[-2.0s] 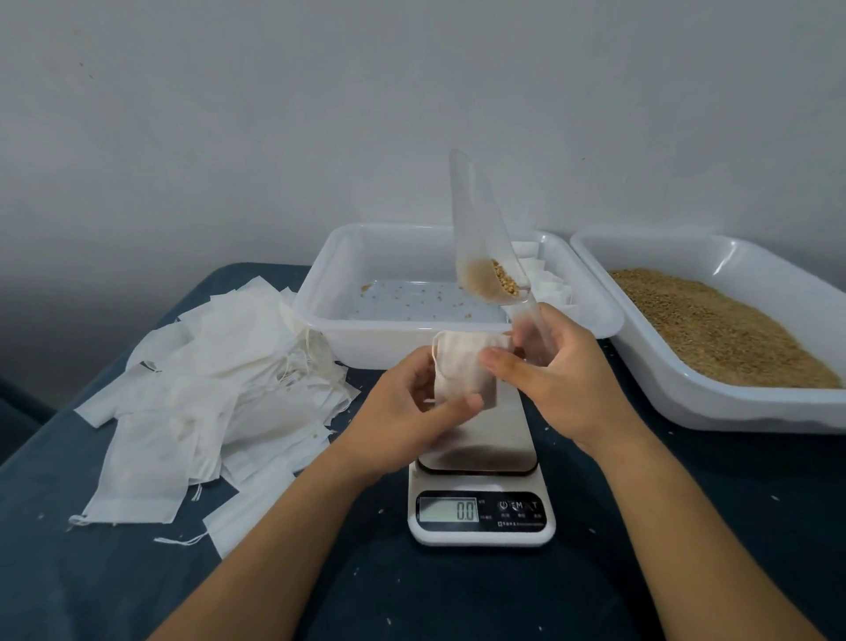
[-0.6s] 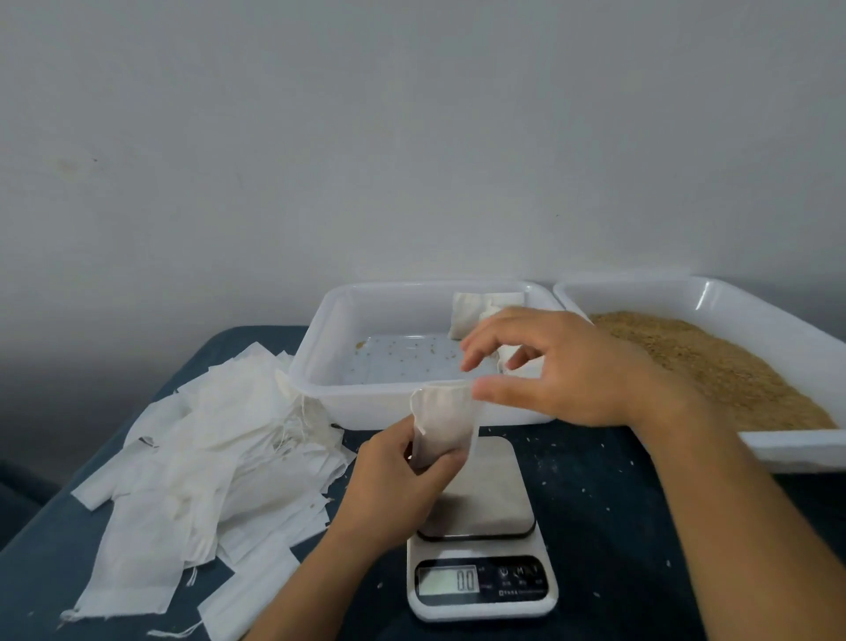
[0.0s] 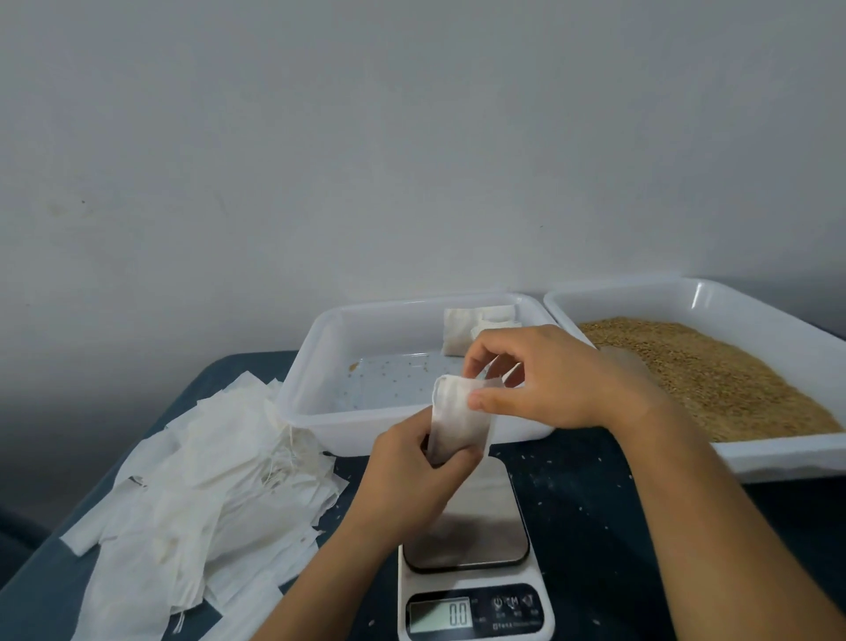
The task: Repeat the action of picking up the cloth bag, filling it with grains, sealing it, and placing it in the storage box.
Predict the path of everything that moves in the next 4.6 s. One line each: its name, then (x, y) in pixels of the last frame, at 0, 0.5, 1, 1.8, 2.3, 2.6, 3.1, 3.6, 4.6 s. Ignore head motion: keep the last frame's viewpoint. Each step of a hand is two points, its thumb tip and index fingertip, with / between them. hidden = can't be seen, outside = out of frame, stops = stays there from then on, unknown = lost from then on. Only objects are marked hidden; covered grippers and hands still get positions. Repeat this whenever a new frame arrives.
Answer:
white drawstring cloth bag: (460, 418) (474, 402) (580, 314) (599, 325) (603, 329) (602, 325) (603, 343) (485, 369) (461, 497)
left hand: (476, 446)/(465, 448) (491, 431)/(478, 437) (563, 329)/(568, 323) (587, 337)/(586, 334) (592, 341)/(596, 336) (594, 338)/(595, 332) (609, 380)/(600, 365) (506, 409)/(494, 384) (438, 496)/(434, 475)
right hand: (467, 399)/(465, 380) (478, 379)/(482, 381) (605, 300)/(599, 319) (640, 297)/(619, 331) (642, 297)/(631, 348) (638, 298)/(625, 344) (600, 306)/(600, 312) (510, 358)/(501, 335) (471, 488)/(474, 475)

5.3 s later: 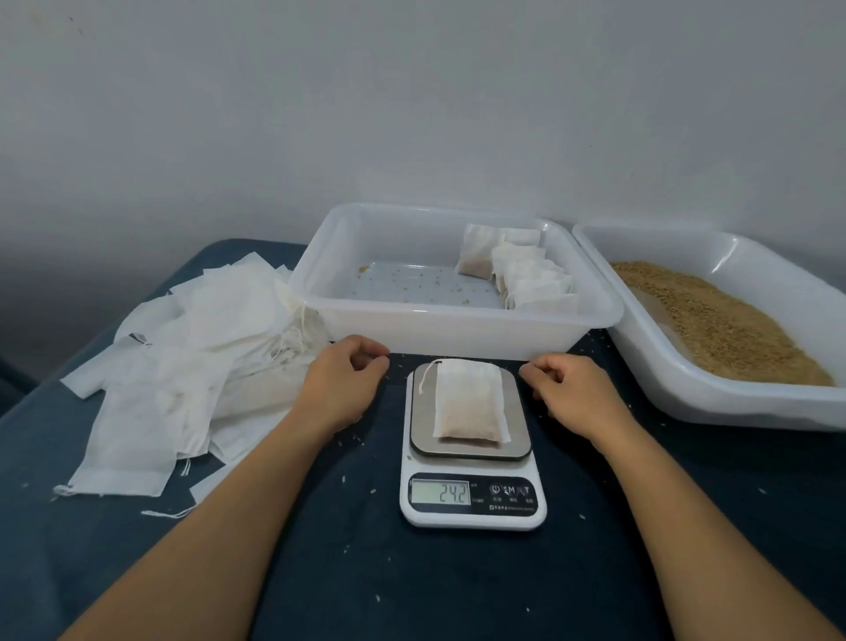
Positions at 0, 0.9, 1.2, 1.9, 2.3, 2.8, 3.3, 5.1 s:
white drawstring cloth bag: (469, 402) (469, 402) (469, 402) (459, 356) (445, 329) (468, 249) (470, 253) (475, 251)
white drawstring cloth bag: (230, 305) (230, 305) (230, 305) (230, 305) (230, 305) (230, 305) (230, 305) (409, 320)
left hand: (383, 358)/(388, 354) (393, 367)/(398, 362) (396, 359)/(398, 360) (461, 362)/(455, 355) (415, 325)/(424, 338) (398, 350)/(394, 356) (405, 350)/(399, 354) (390, 319)/(394, 331)
right hand: (523, 367)/(520, 382) (473, 370)/(483, 373) (489, 346)/(502, 355) (481, 317)/(485, 329) (443, 298)/(451, 301) (483, 230)/(478, 237) (477, 260)/(480, 239) (428, 295)/(426, 302)

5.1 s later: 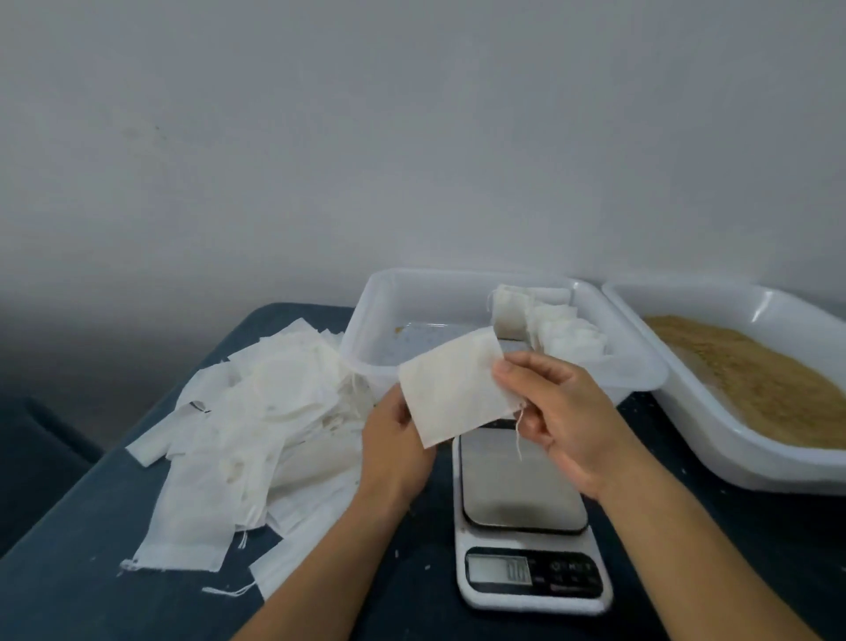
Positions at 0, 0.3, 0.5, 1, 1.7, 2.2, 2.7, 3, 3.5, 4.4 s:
white drawstring cloth bag: (457, 386) (496, 411) (501, 425) (496, 424) (499, 422) (492, 422) (490, 434) (501, 427) (503, 451) (543, 434)
left hand: (443, 389)/(445, 398) (462, 397)/(468, 397) (511, 420)/(515, 398) (497, 422)/(516, 397) (501, 417)/(515, 401) (467, 411)/(472, 400) (473, 418)/(479, 403) (501, 419)/(499, 386) (531, 483)/(546, 468) (577, 454)/(553, 429)
right hand: (485, 369)/(481, 374) (512, 405)/(527, 415) (508, 403)/(509, 422) (511, 397)/(500, 415) (512, 403)/(503, 423) (510, 433)/(518, 453) (494, 450)/(486, 432) (499, 435)/(510, 447) (512, 434)/(543, 476) (717, 394)/(731, 407)

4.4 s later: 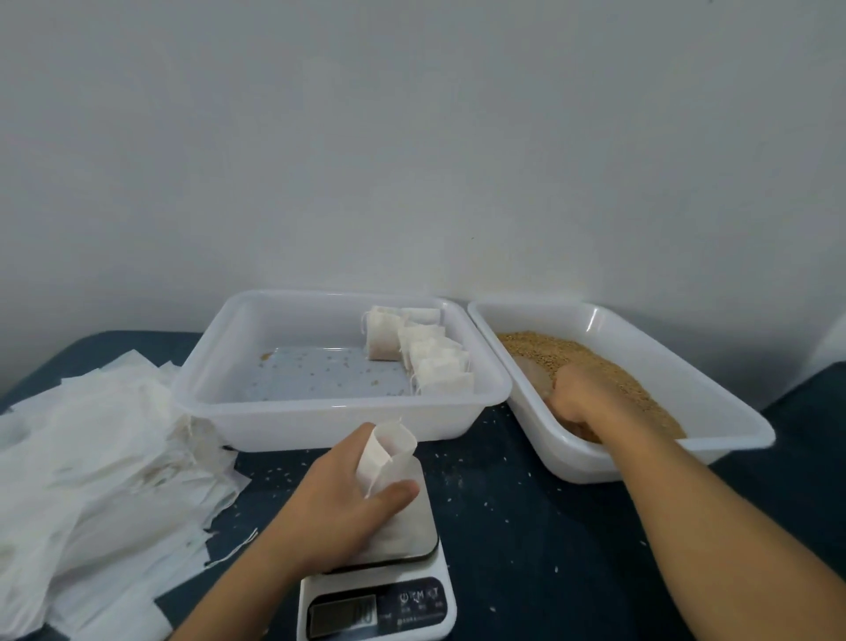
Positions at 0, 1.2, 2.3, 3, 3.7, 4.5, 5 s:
clear plastic scoop: (535, 378) (542, 355) (361, 436) (354, 429) (352, 426) (350, 443) (300, 357)
white drawstring cloth bag: (386, 463) (325, 444) (294, 457) (302, 461) (296, 459) (277, 447) (300, 459)
left hand: (413, 480)/(399, 454) (358, 454)/(346, 440) (319, 466)/(299, 453) (328, 471)/(307, 458) (321, 463)/(308, 449) (309, 449)/(304, 431) (334, 478)/(343, 461)
right hand: (552, 401)/(563, 411) (559, 355)/(578, 384) (420, 443)/(414, 425) (401, 422)/(407, 405) (409, 420)/(412, 400) (416, 463)/(405, 440) (321, 448)/(332, 422)

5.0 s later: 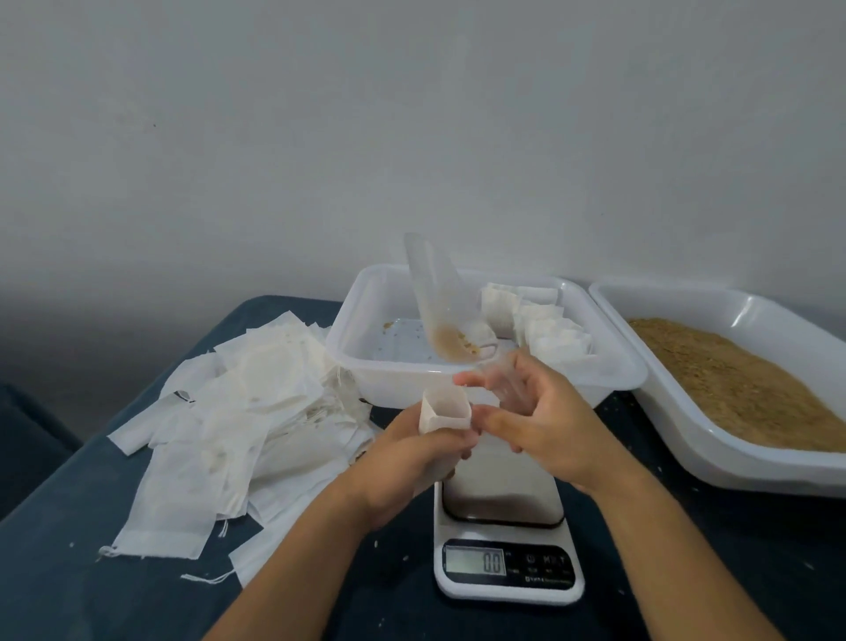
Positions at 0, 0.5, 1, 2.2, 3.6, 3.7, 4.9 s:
clear plastic scoop: (452, 321) (484, 307) (517, 301) (684, 377) (704, 387) stops
white drawstring cloth bag: (446, 414) (468, 424) (482, 416) (475, 406) (643, 309) (654, 312) (654, 319)
left hand: (478, 435)/(486, 421) (487, 422)/(503, 397) (490, 414)/(501, 407) (493, 438)/(479, 405) (624, 328)/(626, 313) (629, 329)/(635, 316) (638, 337)/(637, 325)
right hand: (465, 407)/(473, 385) (484, 398)/(510, 393) (499, 386)/(522, 376) (702, 391)/(716, 405) (670, 299)/(650, 312) (683, 300)/(663, 321) (699, 301)/(694, 344)

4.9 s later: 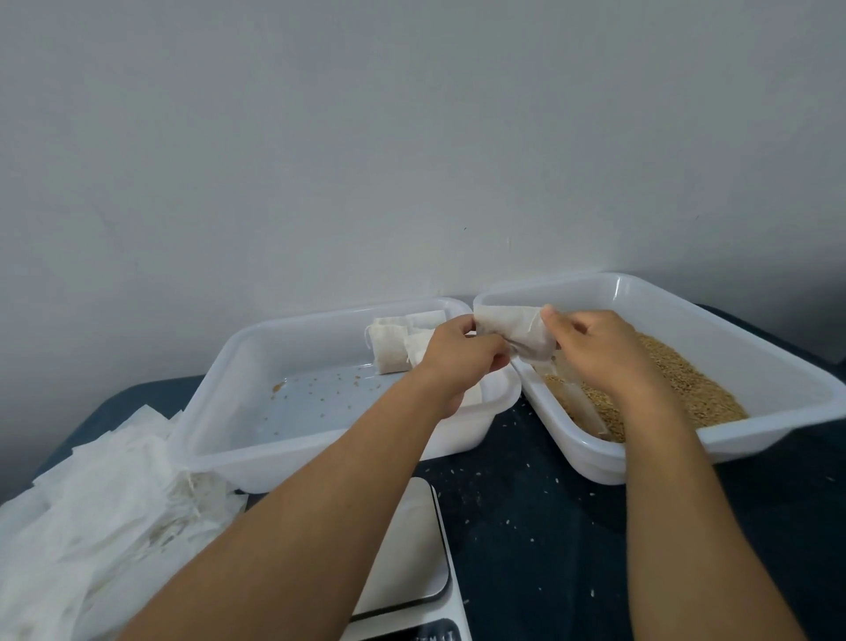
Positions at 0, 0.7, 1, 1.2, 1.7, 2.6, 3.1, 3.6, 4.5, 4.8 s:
white drawstring cloth bag: (513, 330) (505, 322) (498, 331) (474, 354) (352, 389) (353, 473) (349, 394) (440, 315) (519, 326) (522, 322)
left hand: (501, 352)/(501, 339) (503, 348)/(503, 332) (510, 358)/(505, 337) (496, 398)/(485, 369) (397, 432)/(379, 408) (343, 478)/(347, 471) (364, 437)/(358, 414) (430, 352)/(430, 339) (493, 357)/(497, 346) (495, 355)/(500, 342)
right hand: (543, 305)/(556, 346) (540, 301)/(544, 335) (515, 294)/(511, 304) (478, 310)/(476, 317) (360, 363)/(351, 315) (378, 440)/(371, 476) (384, 360)/(379, 327) (477, 284)/(471, 278) (542, 301)/(525, 316) (546, 302)/(556, 340)

